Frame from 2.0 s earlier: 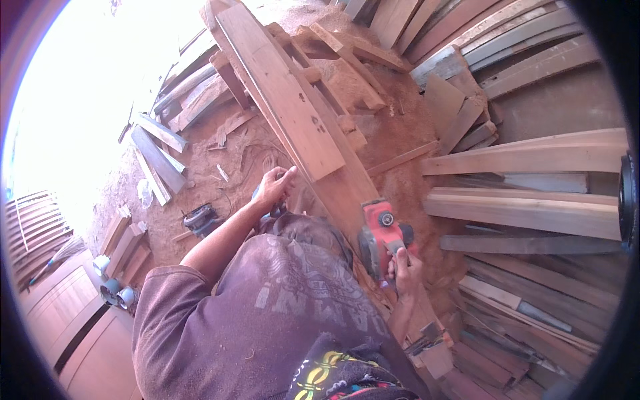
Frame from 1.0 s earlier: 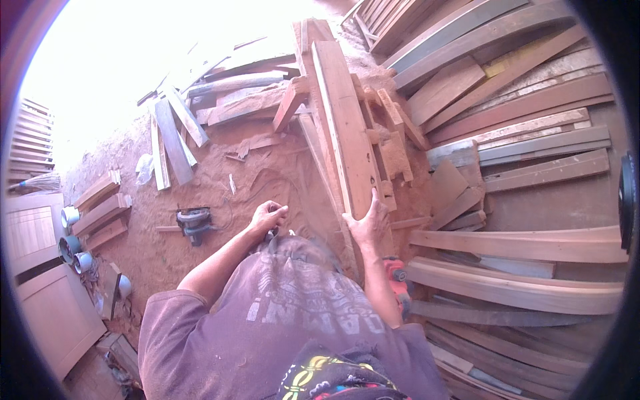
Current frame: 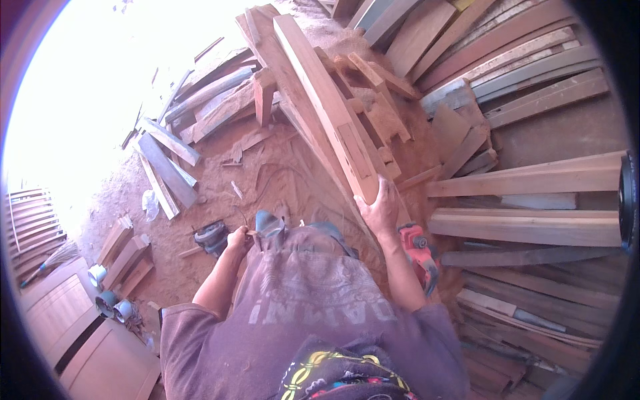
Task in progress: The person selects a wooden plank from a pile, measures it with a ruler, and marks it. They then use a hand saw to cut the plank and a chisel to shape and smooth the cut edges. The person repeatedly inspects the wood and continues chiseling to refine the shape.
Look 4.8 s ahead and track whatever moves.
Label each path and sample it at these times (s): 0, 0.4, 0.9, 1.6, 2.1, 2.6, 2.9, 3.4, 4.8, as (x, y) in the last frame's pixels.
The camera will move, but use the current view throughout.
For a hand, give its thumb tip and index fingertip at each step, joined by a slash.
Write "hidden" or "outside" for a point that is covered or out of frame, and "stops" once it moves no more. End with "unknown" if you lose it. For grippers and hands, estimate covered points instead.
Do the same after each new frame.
light planed wooden plank: (327, 105) (326, 113) (317, 100) (316, 98) (317, 99) (315, 96) (321, 103) (307, 115) (367, 131)
metal try square ruler: (252, 236) (272, 247) (265, 247) (258, 249) (258, 248) (260, 246) (259, 245) (260, 227) hidden
left hand: (249, 224)/(250, 228) (249, 229)/(252, 230) (237, 225)/(242, 226) (234, 220)/(237, 222) (235, 217)/(238, 219) (238, 214)/(240, 216) (236, 214)/(240, 217) (269, 186)/(271, 189) (326, 209)/(321, 184)
right hand: (358, 199)/(382, 177) (352, 207)/(381, 180) (338, 176)/(362, 160) (339, 162)/(359, 157) (338, 162)/(358, 155) (337, 160)/(359, 150) (341, 173)/(366, 150) (313, 206)/(342, 185) (375, 158)/(362, 147)

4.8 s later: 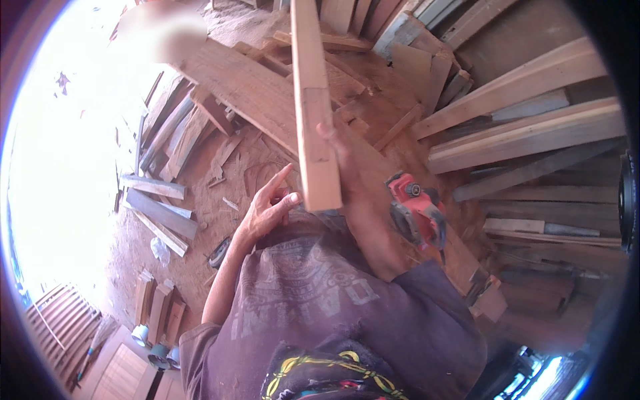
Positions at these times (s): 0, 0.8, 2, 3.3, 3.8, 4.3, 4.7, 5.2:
light planed wooden plank: (314, 100) (373, 147) hidden hidden hidden hidden hidden hidden
metal try square ruler: hidden hidden (248, 206) (311, 125) (287, 120) hidden hidden hidden
left hand: (297, 194)/(288, 170) (261, 199)/(259, 203) (239, 184)/(240, 180) (193, 236)/(199, 234) (196, 225)/(204, 225) (171, 197)/(178, 202) (146, 137)/(142, 140) (156, 135)/(148, 133)
right hand: (323, 123)/(310, 118) (368, 132)/(367, 140) (365, 105)/(366, 99) (336, 120)/(344, 107) (198, 58)/(201, 48) (175, 45)/(185, 32) (183, 39)/(190, 33) (186, 30)/(198, 25)

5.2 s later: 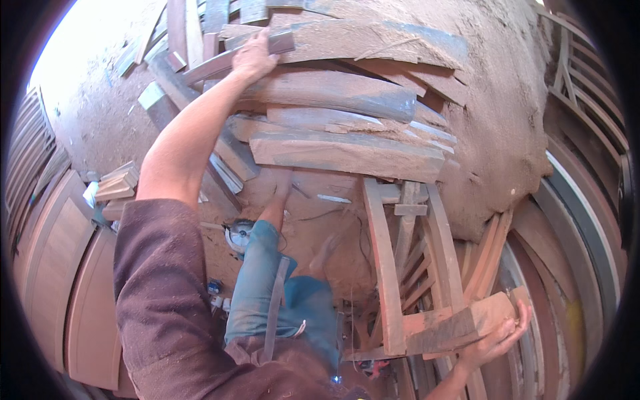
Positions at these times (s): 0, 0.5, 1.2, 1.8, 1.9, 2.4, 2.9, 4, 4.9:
thick dusty wooden plank: hidden hidden (376, 55) (376, 55) (376, 55) (376, 55) (361, 63) (201, 80) (214, 222)
dark blue-gray wooden plank: (350, 42) (367, 40) (338, 92) (235, 106) (219, 124) (206, 135) stops
thin reddish wooden slat: (238, 58) (203, 24) stops
left hand: (277, 57)/(264, 29) (316, 55)/(320, 3) (341, 81)/(338, 91) (219, 171)/(196, 125) (202, 189)/(177, 151) (381, 101)/(394, 67) (444, 97)/(462, 92) (156, 150)/(124, 100) (167, 334)/(155, 301)
right hand: (511, 322)/(521, 303) (503, 338)/(517, 316) (499, 335)/(515, 314) (500, 331)/(516, 311) (501, 333)/(517, 313) (479, 350)/(500, 332) (488, 343)/(503, 327) (497, 304)/(515, 294) (510, 268)/(529, 258)

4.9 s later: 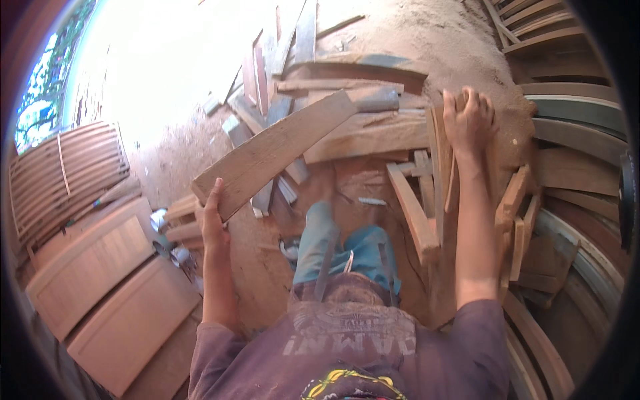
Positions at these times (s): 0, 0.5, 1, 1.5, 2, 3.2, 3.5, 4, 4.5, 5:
metal try square ruler: hidden (450, 325) (450, 325) (450, 325) (450, 325) (450, 325) (446, 314) (462, 332) (475, 355) (471, 365)
thick dusty wooden plank: (275, 152) (332, 190) (337, 179) (354, 200) (360, 265) (428, 279) (422, 289) (425, 304) (428, 311) (444, 311)
left hand: (222, 181)/(220, 182) (305, 245)/(318, 241) (325, 222)/(341, 225) (319, 253)/(333, 263) (351, 285)/(375, 278) (394, 336)/(399, 307) (395, 347)/(392, 314) (397, 349)/(407, 324) (410, 350)/(411, 327) (434, 350)/(422, 327)
right hand: (449, 95)/(467, 90) (448, 86)/(466, 75) (342, 197)/(368, 176) (348, 239)/(373, 228) (364, 341)/(392, 324) (442, 323)/(459, 319) (443, 316)/(455, 313) (454, 331)/(464, 325) (468, 352)/(474, 348) (464, 361)/(472, 357)

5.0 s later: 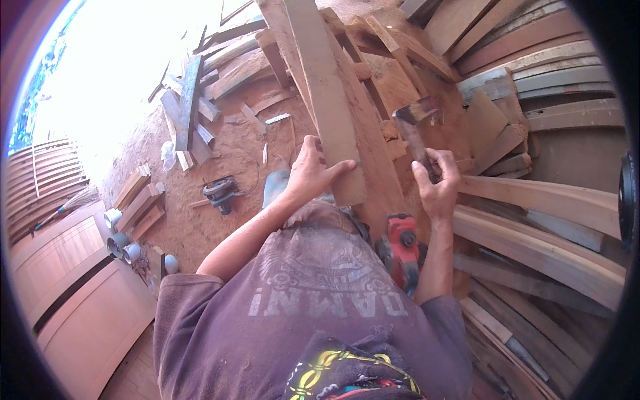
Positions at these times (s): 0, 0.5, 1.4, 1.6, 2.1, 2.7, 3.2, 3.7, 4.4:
metal try square ruler: (414, 135) (290, 124) (279, 126) (278, 90) (272, 85) (273, 84) (274, 98) (227, 162) (277, 172)
thick dusty wooden plank: (328, 100) (328, 96) (328, 96) (328, 96) (325, 87) (324, 86) (324, 84) (331, 88) (323, 91)
left hand: (350, 161)/(321, 144) (233, 110)/(250, 115) (228, 121)/(239, 126) (224, 89)/(235, 94) (222, 86)/(231, 93) (223, 85)/(232, 92) (215, 99)/(226, 102) (228, 163)/(231, 165) (315, 188)/(303, 168)
right hand: (415, 165)/(423, 153) (353, 116)/(368, 92) (351, 108)/(355, 100) (326, 91)/(354, 63) (312, 98)/(341, 58) (311, 98)/(342, 58) (311, 90)/(342, 58) (367, 136)/(358, 135) (350, 164)/(354, 154)

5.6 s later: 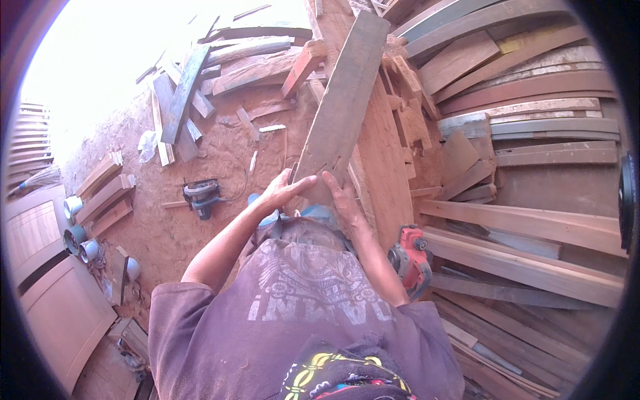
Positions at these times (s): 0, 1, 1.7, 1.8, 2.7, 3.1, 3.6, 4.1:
metal try square ruler: (292, 176) (307, 178) (330, 176) (314, 166) (433, 206) (448, 233) (449, 305) (435, 344)
thick dusty wooden plank: (342, 108) (344, 99) (374, 110) (367, 103) (359, 105) stops
left hand: (310, 180)/(302, 175) (317, 162)/(329, 175) (344, 174)/(334, 175) (328, 164)/(321, 169) (394, 231)/(407, 177) (360, 130)/(374, 98) (341, 110)/(364, 90) (340, 115)/(352, 99)
right hand: (326, 176)/(329, 165) (338, 199)/(366, 160) (374, 202)/(405, 170) (373, 202)/(401, 169) (432, 209)/(426, 205) (441, 234)/(438, 233) (442, 298)/(435, 301) (421, 338)/(419, 348)

